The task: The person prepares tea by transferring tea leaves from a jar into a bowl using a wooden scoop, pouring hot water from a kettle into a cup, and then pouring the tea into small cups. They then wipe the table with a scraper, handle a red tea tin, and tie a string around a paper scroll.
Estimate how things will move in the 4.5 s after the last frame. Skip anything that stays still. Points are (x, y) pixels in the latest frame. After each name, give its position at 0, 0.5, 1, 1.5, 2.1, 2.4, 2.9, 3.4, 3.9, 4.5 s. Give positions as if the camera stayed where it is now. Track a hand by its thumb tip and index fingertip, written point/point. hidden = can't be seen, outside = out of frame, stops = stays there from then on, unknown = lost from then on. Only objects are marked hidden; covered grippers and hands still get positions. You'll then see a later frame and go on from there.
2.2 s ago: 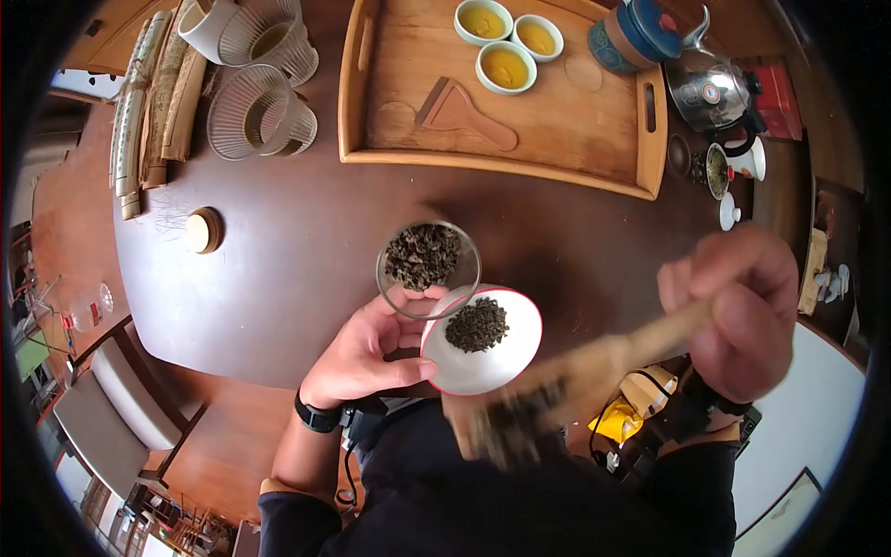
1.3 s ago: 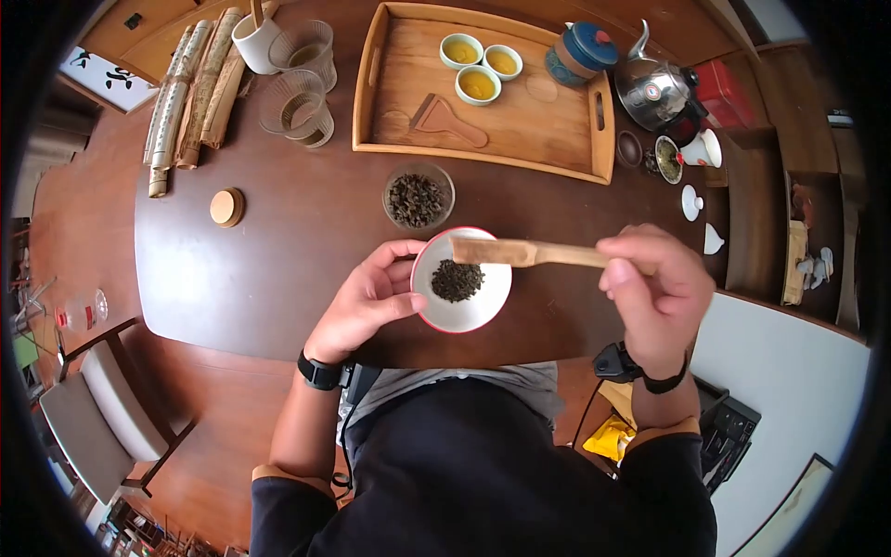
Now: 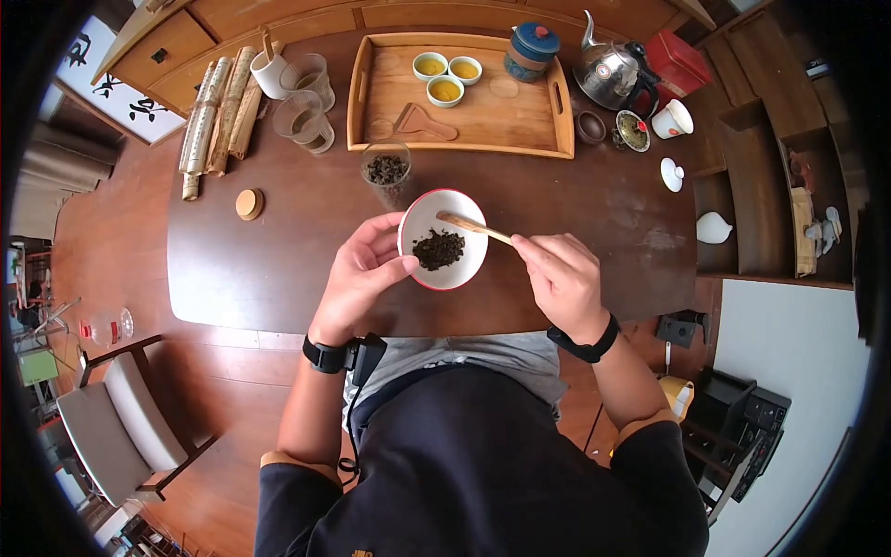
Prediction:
white bowl with red rim: (443, 240) (438, 244) (426, 239) (420, 240) (418, 242) (418, 242) (418, 241) (426, 244) (431, 251) (435, 249)
wooden tea scoop: (477, 227) (475, 269) (456, 259) (463, 240) (450, 152) (420, 155) (456, 163) (456, 239) (456, 246) (463, 252)
left hand: (414, 258)/(410, 215) (418, 256)/(411, 225) (402, 258)/(394, 223) (388, 257)/(391, 223) (388, 259)/(391, 223) unknown
right hand: (530, 254)/(519, 239) (516, 279)/(501, 263) (496, 258)/(482, 257) (509, 238)/(494, 237) (507, 148)/(490, 144) (476, 161)/(463, 142) (513, 180)/(504, 165) (502, 261)/(488, 249) stops

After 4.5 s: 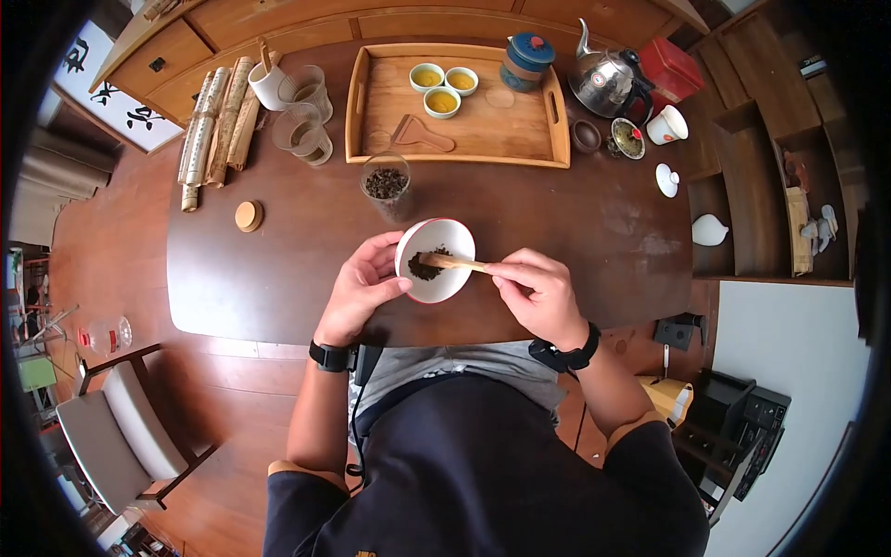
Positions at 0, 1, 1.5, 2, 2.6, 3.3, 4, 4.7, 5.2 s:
wooden tea scoop: (462, 263) (457, 267) (462, 257) (469, 252) (471, 276) (466, 266) (457, 179) (417, 179) (479, 225)
left hand: (410, 283)/(405, 234) (410, 282)/(404, 232) (410, 282)/(404, 232) (419, 276)/(409, 231) (432, 268)/(416, 230) (406, 278)/(401, 236) (400, 281)/(399, 237) (400, 278)/(397, 236) (398, 273)/(401, 236)
right hand: (500, 276)/(491, 265) (495, 283)/(486, 272) (500, 276)/(491, 265) (513, 277)/(503, 262) (506, 288)/(495, 274) (503, 267)/(491, 264) (516, 180)/(495, 177) (472, 190)/(460, 170) (525, 224)/(514, 215)

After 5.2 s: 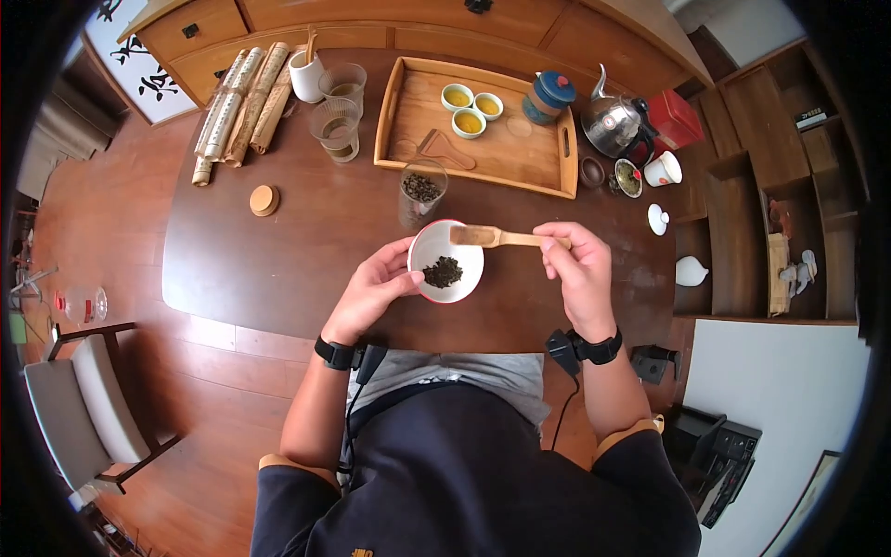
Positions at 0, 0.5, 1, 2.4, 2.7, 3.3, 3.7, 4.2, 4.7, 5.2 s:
wooden tea scoop: (503, 238) (475, 278) (470, 274) (480, 273) (480, 277) (488, 284) (512, 275) (499, 270) (493, 260) (485, 262)
left hand: (420, 274)/(422, 241) (430, 282)/(427, 244) (430, 284)/(425, 244) (430, 287)/(425, 243) (431, 286)/(425, 243) (431, 286)/(425, 243) (448, 290)/(436, 246) (443, 279)/(434, 242) stops
right hand: (543, 241)/(535, 232) (507, 283)/(502, 274) (502, 285)/(497, 275) (514, 285)/(509, 274) (514, 288)/(510, 276) (525, 290)/(520, 280) (540, 284)/(538, 277) (534, 290)/(532, 276) (528, 284)/(524, 270) (523, 281)/(517, 268)

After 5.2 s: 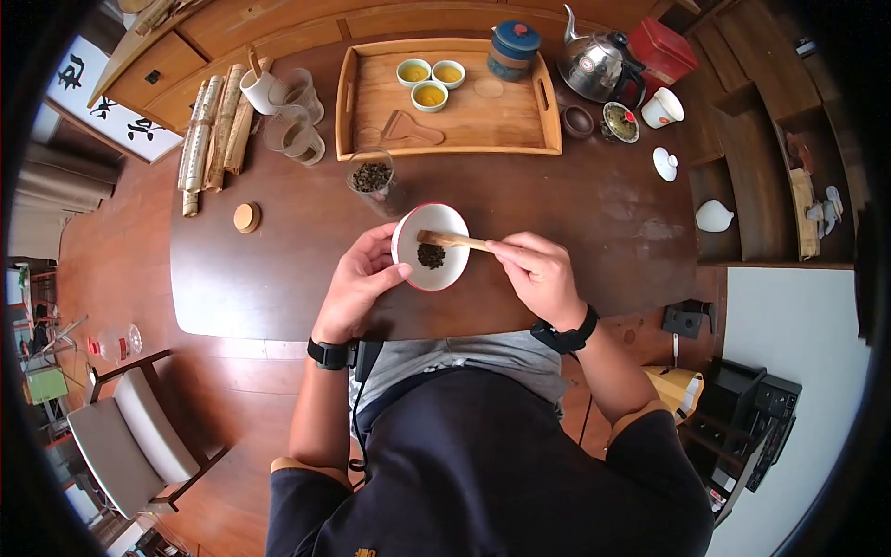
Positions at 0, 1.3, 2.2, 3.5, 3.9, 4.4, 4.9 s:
white bowl with red rim: (430, 246) (429, 244) (429, 248) (402, 257) (404, 259) (407, 258) (416, 259)
wooden tea scoop: (458, 241) (469, 235) (459, 274) (420, 159) (389, 174) (469, 228) (448, 261)
left hand: (409, 267)/(404, 227) (409, 261)/(403, 226) (408, 250)/(402, 232) (377, 273)/(376, 239) (378, 275)/(378, 240) (381, 276)/(377, 238) (395, 282)/(386, 239)
right hand: (505, 255)/(494, 242) (514, 260)/(507, 246) (502, 280)/(487, 273) (477, 167)/(462, 155) (453, 193)/(432, 171) (520, 236)/(510, 226) (480, 263)/(476, 254)

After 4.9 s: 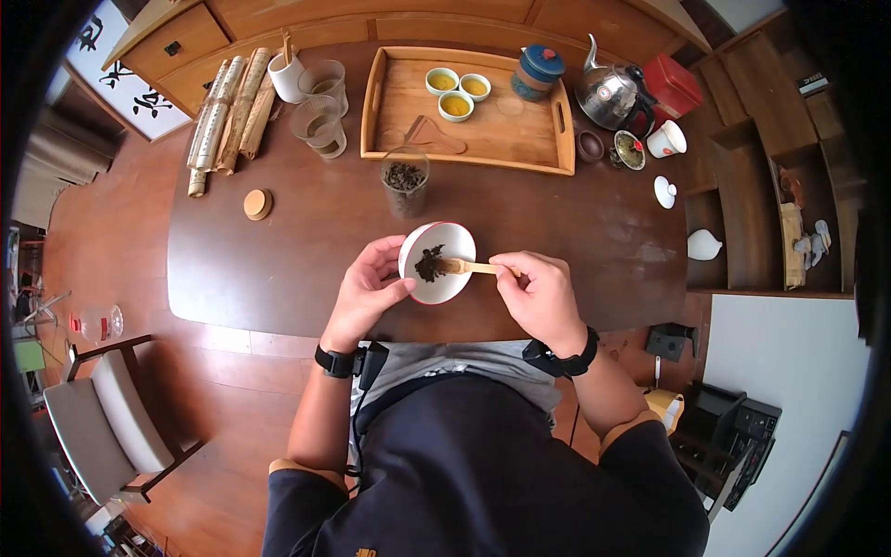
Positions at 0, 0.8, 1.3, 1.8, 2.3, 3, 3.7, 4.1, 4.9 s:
white bowl with red rim: (437, 262) (435, 263) (437, 255) (443, 252) (441, 251) (401, 197) (388, 135) (391, 136) (397, 137)
wooden tea scoop: (471, 266) (479, 256) (471, 255) (467, 270) (459, 285) (463, 196) (441, 142) stops
left hand: (415, 282)/(407, 240) (414, 284)/(407, 239) (422, 280)/(409, 235) (438, 277)/(416, 233) (428, 271)/(412, 233) (350, 225)/(353, 165) (356, 165)/(353, 99) (359, 174)/(357, 100) (362, 182)/(358, 99)
right hand: (501, 270)/(498, 262) (515, 267)/(509, 257) (511, 284)/(508, 269) (501, 303)/(496, 285) (495, 298)/(485, 294) (522, 212)/(511, 195) (494, 180)/(484, 153) stops

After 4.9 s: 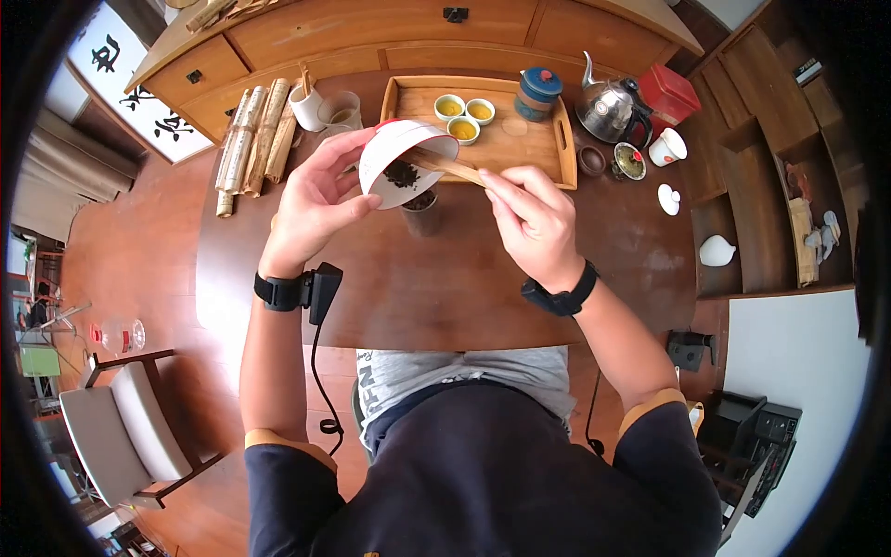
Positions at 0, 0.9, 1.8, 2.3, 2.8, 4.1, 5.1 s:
wooden tea scoop: (448, 166) (447, 185) (447, 197) (446, 196) (460, 176) (442, 187) (441, 177)
right hand: (495, 196)/(484, 174) (493, 219)/(482, 196) (495, 223)/(484, 205) (492, 221)/(479, 203) (503, 204)/(500, 186) (493, 208)/(486, 191) (483, 190)/(468, 180)

